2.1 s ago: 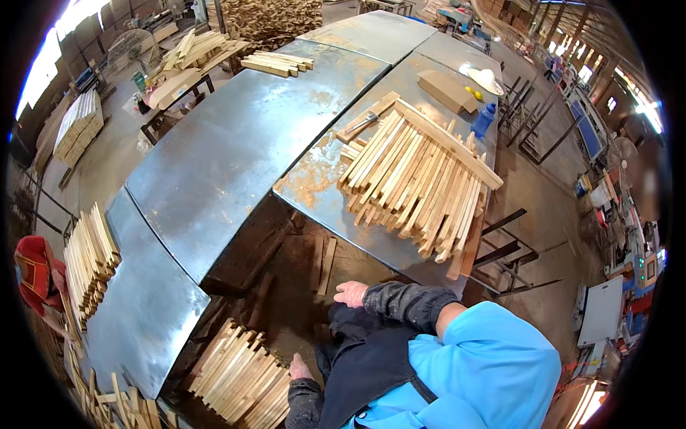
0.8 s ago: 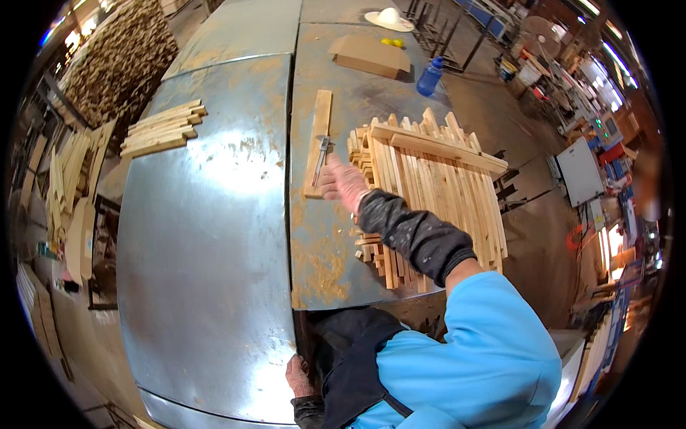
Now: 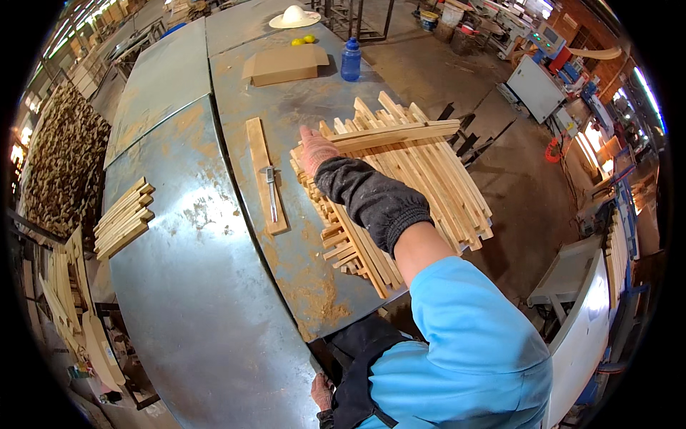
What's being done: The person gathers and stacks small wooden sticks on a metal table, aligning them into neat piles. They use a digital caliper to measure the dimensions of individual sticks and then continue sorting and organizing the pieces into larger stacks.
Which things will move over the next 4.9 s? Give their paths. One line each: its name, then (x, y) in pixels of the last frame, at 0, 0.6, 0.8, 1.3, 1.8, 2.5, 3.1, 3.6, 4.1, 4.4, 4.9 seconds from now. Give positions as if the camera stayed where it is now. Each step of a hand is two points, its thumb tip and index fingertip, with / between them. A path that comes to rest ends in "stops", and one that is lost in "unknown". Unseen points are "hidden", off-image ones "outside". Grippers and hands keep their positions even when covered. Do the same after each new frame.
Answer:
flat wooden slat: (381, 131) (366, 113) (282, 125) outside (200, 382) (128, 191) (130, 205) (147, 228) (135, 229) (133, 233) (151, 279)
bundle of wooden sticks: (123, 218) (123, 218) (123, 218) (123, 218) (123, 218) (123, 218) (123, 218) (123, 218) (133, 254) (135, 256) (151, 305)
left hand: (319, 376)/(326, 377) (333, 369)/(336, 367) (325, 364)/(330, 360) outside/(267, 415) (242, 373)/(242, 364) (269, 356)/(244, 358) (235, 358)/(234, 361) (153, 304)/(150, 315) (153, 279)/(143, 292) (154, 280)/(142, 291) (196, 334)/(180, 343)
right hand: (302, 157)/(305, 130) (297, 141)/(295, 138) (250, 185)/(241, 183) outside (268, 381)/(247, 360) (147, 200)/(151, 190) (148, 200)/(150, 194) (182, 239)/(174, 215) (168, 238)/(163, 228) (167, 245)/(164, 238) (197, 294)/(187, 286)

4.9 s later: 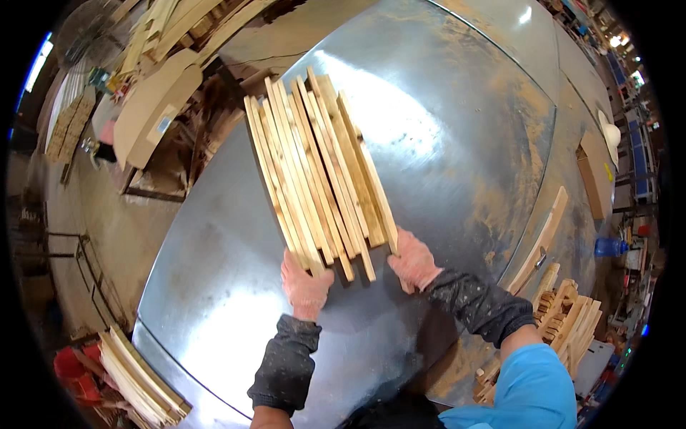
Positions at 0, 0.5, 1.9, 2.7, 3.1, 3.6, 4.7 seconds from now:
flat wooden slat: (372, 172) (324, 344) (476, 352) (474, 364) stops
bundle of wooden sticks: (316, 177) (279, 364) (297, 407) (285, 398) (282, 400) (298, 400) (294, 395)
left hand: (327, 272)/(288, 248) (340, 401)/(307, 398) (344, 408)/(313, 402) (350, 411)/(314, 409) (348, 411)/(314, 409) (352, 419)/(319, 409) (312, 393)/(277, 383)
right hand: (394, 255)/(390, 229) (388, 379)/(382, 357) (461, 359)/(470, 347) (340, 372)/(343, 350) (330, 378)/(332, 359) (355, 384)/(354, 366) (317, 371)/(325, 345)

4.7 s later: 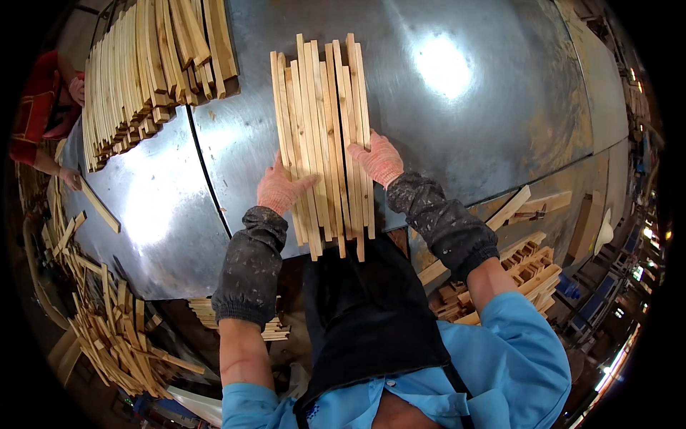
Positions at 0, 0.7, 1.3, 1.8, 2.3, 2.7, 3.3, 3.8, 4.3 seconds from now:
bundle of wooden sticks: (325, 145) (283, 182) (213, 411) outside (263, 428) stops
left hand: (313, 180)/(277, 150) (282, 230)/(246, 202) (252, 427)/(217, 417) outside outside outside outside outside outside/(273, 427)
right hand: (351, 147)/(370, 133) (307, 176)/(316, 156) (222, 412)/(208, 388) outside/(236, 420) outside/(246, 416) (246, 424)/(241, 413) outside/(246, 419) stops

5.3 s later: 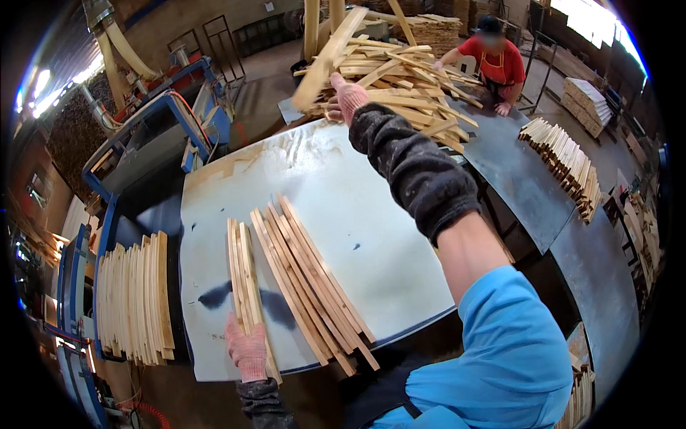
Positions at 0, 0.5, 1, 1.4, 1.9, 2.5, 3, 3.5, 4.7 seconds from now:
bundle of wooden sticks: (309, 281) (308, 287) (262, 304) (272, 305) (277, 306) (274, 301) (271, 300) (248, 299) (253, 297)
small bunch of wooden sticks: (247, 295) (250, 304) (247, 299) (253, 302) (241, 304) (233, 293) (169, 302) (162, 303) (162, 303)
left hand: (257, 329)/(228, 319) (270, 335)/(245, 323) (253, 347)/(244, 326) (273, 381)/(243, 346) (267, 379)/(244, 346) (237, 305)/(225, 278) (182, 311)/(169, 288) (162, 326)/(149, 308) (178, 325)/(169, 305)
right hand: (317, 89)/(317, 105) (328, 274)/(339, 257) (282, 296)/(292, 284) (286, 293)/(299, 281) (284, 296)/(297, 281) (292, 299)/(302, 282) (293, 302)/(307, 282) (260, 320)/(267, 297) (260, 299)/(264, 277)

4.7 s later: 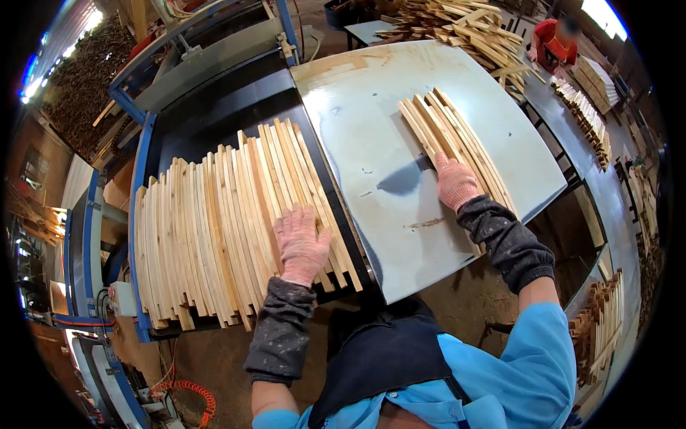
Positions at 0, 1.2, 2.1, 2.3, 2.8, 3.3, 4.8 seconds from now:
bundle of wooden sticks: (458, 166) (475, 174) stops
few wooden sticks: (442, 166) (338, 196) (352, 195) (324, 197) (329, 188) stops
wide wooden stick: hidden hidden (312, 191) (287, 210) (320, 218) (356, 222) hidden
left hand: (326, 231)/(304, 206) (327, 223)/(310, 205) (315, 220)/(290, 195) (300, 249)/(277, 227) (324, 282)/(307, 257) (362, 317)/(347, 275) (319, 253)/(311, 239)
right hand: (445, 177)/(444, 155) (325, 190)/(330, 155) (341, 193)/(343, 162) (312, 195)/(317, 167) (328, 167)/(324, 157) (374, 163)/(342, 161) (431, 92)/(434, 81)

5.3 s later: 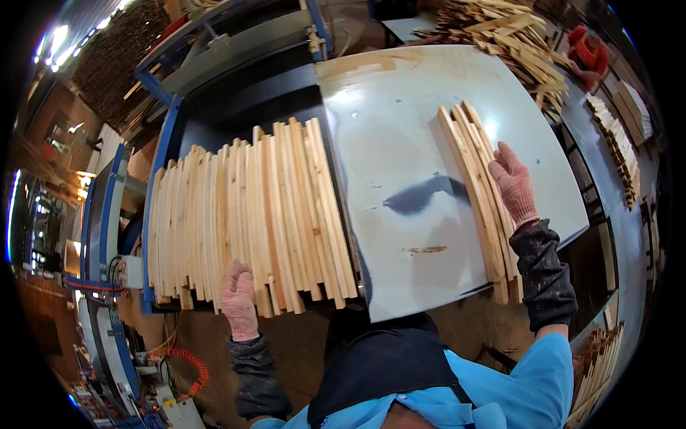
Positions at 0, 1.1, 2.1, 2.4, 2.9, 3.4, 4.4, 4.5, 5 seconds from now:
bundle of wooden sticks: (482, 198) (482, 198) (482, 198) (482, 198) (482, 198) (498, 216) (473, 201) (473, 202) (495, 213)
tan wooden stick: hidden hidden hidden hidden (483, 229) (477, 215) (464, 209) (464, 210) (457, 212)
left hand: (244, 275)/(238, 261) (145, 269)/(125, 264) (198, 312)/(195, 302) (227, 311)/(225, 297) (278, 298)/(281, 281) (414, 275)/(414, 252) (470, 249)/(458, 220) (470, 249)/(458, 220) (464, 249)/(459, 225)
right hand: (491, 164)/(499, 144) (377, 192)/(387, 177) (344, 223)/(359, 198) (339, 242)/(352, 215) (408, 312)/(433, 292) (510, 277)/(533, 279) (514, 262)/(531, 245) (511, 272)/(530, 254) (479, 300)/(503, 284)

